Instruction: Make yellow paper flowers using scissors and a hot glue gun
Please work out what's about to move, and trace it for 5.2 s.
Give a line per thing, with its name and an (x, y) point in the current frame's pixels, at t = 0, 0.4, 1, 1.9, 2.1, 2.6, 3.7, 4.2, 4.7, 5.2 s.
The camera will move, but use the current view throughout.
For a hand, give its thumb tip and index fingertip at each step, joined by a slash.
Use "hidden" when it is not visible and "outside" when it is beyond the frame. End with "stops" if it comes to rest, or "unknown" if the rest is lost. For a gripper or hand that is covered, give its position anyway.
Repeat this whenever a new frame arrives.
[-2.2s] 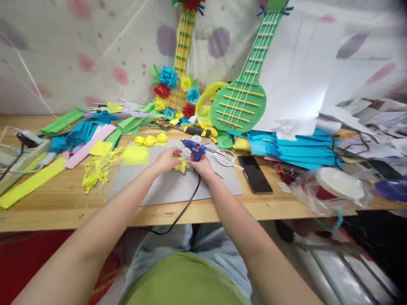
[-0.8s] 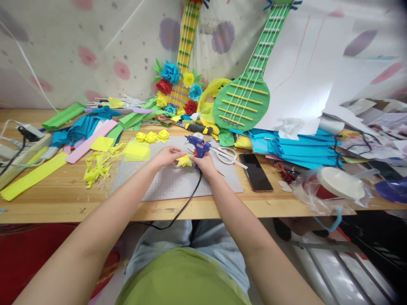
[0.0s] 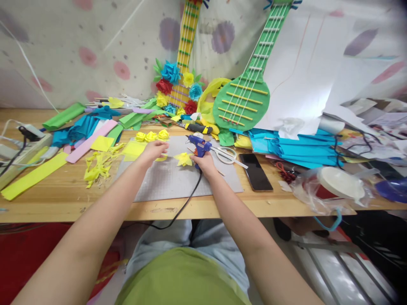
yellow paper petal: hidden hidden hidden (161, 154) (161, 152) (168, 150) (154, 146) (154, 146) hidden hidden
left hand: (172, 146)/(169, 146) (158, 152)/(156, 153) (162, 157)/(160, 155) (161, 155)/(159, 155) (160, 152)/(159, 152) (172, 152)/(167, 152) (155, 149)/(154, 149) (153, 149)/(153, 149) unknown
right hand: (190, 156)/(195, 153) (190, 155)/(195, 153) (196, 151)/(201, 151) (198, 150)/(202, 149) (197, 150)/(202, 150) (197, 150)/(200, 154) stops

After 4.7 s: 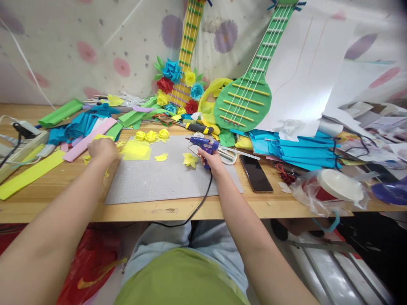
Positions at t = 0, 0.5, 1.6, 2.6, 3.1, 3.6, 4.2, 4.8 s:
blue hot glue gun: (207, 144) (207, 144) (206, 144) (199, 148) (199, 148) (209, 142) (212, 142) (218, 140)
yellow paper petal: hidden hidden (166, 145) (174, 145) (175, 146) (175, 144) (176, 141) hidden
right hand: (198, 149)/(200, 153) (198, 148)/(200, 153) (198, 149)/(199, 153) (193, 153)/(195, 156) (194, 153)/(196, 156) (201, 147)/(202, 153) (205, 144)/(206, 150) (212, 141)/(212, 148)

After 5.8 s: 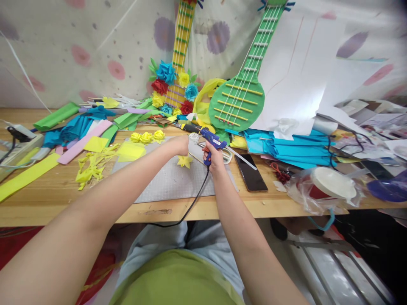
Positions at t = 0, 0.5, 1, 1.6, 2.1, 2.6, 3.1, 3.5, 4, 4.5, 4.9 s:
blue hot glue gun: (212, 141) (212, 141) (213, 141) (209, 142) (209, 142) (208, 143) (199, 144) (201, 144) stops
left hand: (187, 157)/(191, 148) (184, 156)/(187, 146) (189, 150)/(182, 143) (187, 159)/(185, 153) (188, 158)/(184, 153) (181, 154)/(179, 149) (180, 155)/(176, 150) (180, 151)/(174, 150) (157, 157)/(152, 156) (158, 158)/(155, 159) (155, 154)/(154, 157)
right hand: (206, 141)/(207, 148) (206, 141)/(206, 147) (206, 140)/(207, 147) (202, 143)/(203, 147) (203, 144)/(204, 147) (201, 144)/(202, 147) (186, 153)/(192, 151) (189, 154)/(194, 150) (190, 153)/(194, 150) (193, 150)/(197, 149) (194, 149)/(197, 149)

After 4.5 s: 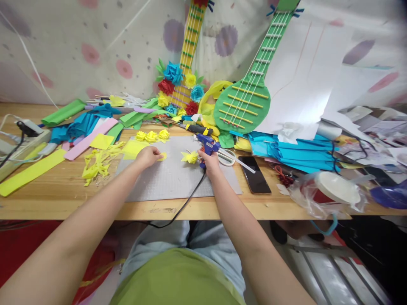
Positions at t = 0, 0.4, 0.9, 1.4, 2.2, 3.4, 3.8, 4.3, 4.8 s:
blue hot glue gun: (208, 143) (208, 143) (203, 145) (196, 152) (196, 151) (209, 144) (214, 141) (208, 145) (207, 143)
yellow paper petal: (163, 156) (160, 152) (166, 147) (171, 151) (173, 152) (175, 146) (179, 142) (181, 144) (182, 147)
left hand: (163, 157)/(159, 158) (160, 153)/(159, 156) (168, 151)/(166, 151) (173, 154)/(171, 157) (175, 155)/(173, 159) (177, 148)/(174, 151) (179, 143)/(176, 143) (181, 144)/(178, 145) (184, 146)/(178, 147)
right hand: (198, 151)/(202, 150) (199, 150)/(202, 150) (196, 151)/(197, 154) (192, 159)/(194, 159) (191, 158)/(195, 158) (202, 148)/(205, 154) (203, 147)/(207, 149) (197, 152)/(203, 151) (196, 152)/(202, 153)

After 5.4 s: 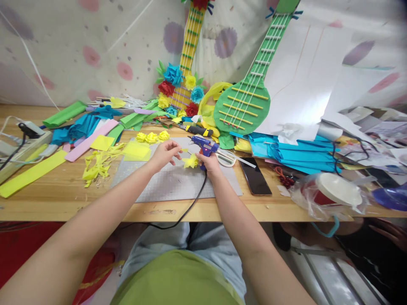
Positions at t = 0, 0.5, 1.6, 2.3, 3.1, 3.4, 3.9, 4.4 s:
blue hot glue gun: (207, 145) (212, 143) (212, 142) (210, 142) (209, 142) (212, 142) stops
left hand: (183, 148)/(179, 149) (188, 148)/(182, 150) (182, 141)/(180, 147) (194, 153)/(188, 143) (196, 153)/(190, 145) (191, 149)/(185, 143) (192, 155)/(186, 147) (190, 158)/(184, 149)
right hand: (196, 153)/(202, 153) (202, 149)/(207, 150) (204, 149)/(207, 149) (199, 151)/(203, 151) (198, 153)/(202, 149) (201, 150)/(205, 148) (202, 151)/(210, 152) (203, 151)/(210, 152)

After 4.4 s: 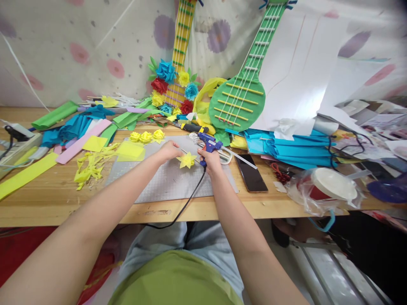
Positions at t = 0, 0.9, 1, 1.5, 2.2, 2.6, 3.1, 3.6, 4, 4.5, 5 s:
blue hot glue gun: (209, 142) (208, 143) (208, 143) (208, 142) (208, 142) (208, 143) (208, 142) (209, 143) (207, 143) (202, 143) (189, 152)
yellow paper petal: (154, 157) (154, 157) (154, 157) (154, 157) (154, 157) (154, 157) (154, 157) (154, 157) (157, 157) (156, 149) (162, 150)
left hand: (184, 157)/(178, 148) (188, 160)/(182, 150) (188, 159)/(182, 150) (188, 159)/(184, 152) (189, 161)/(184, 153) (188, 165)/(186, 153) (189, 165)/(186, 154) (159, 148)/(157, 149) (159, 157)/(154, 156) (159, 152)/(155, 149) (166, 152)/(159, 147)
right hand: (198, 149)/(205, 150) (198, 149)/(204, 150) (198, 149)/(204, 150) (198, 149)/(204, 149) (198, 149)/(204, 150) (198, 149)/(204, 150) (198, 149)/(205, 150) (198, 150)/(205, 150) (197, 149)/(203, 150) (193, 148)/(196, 151) (183, 158)/(186, 156)

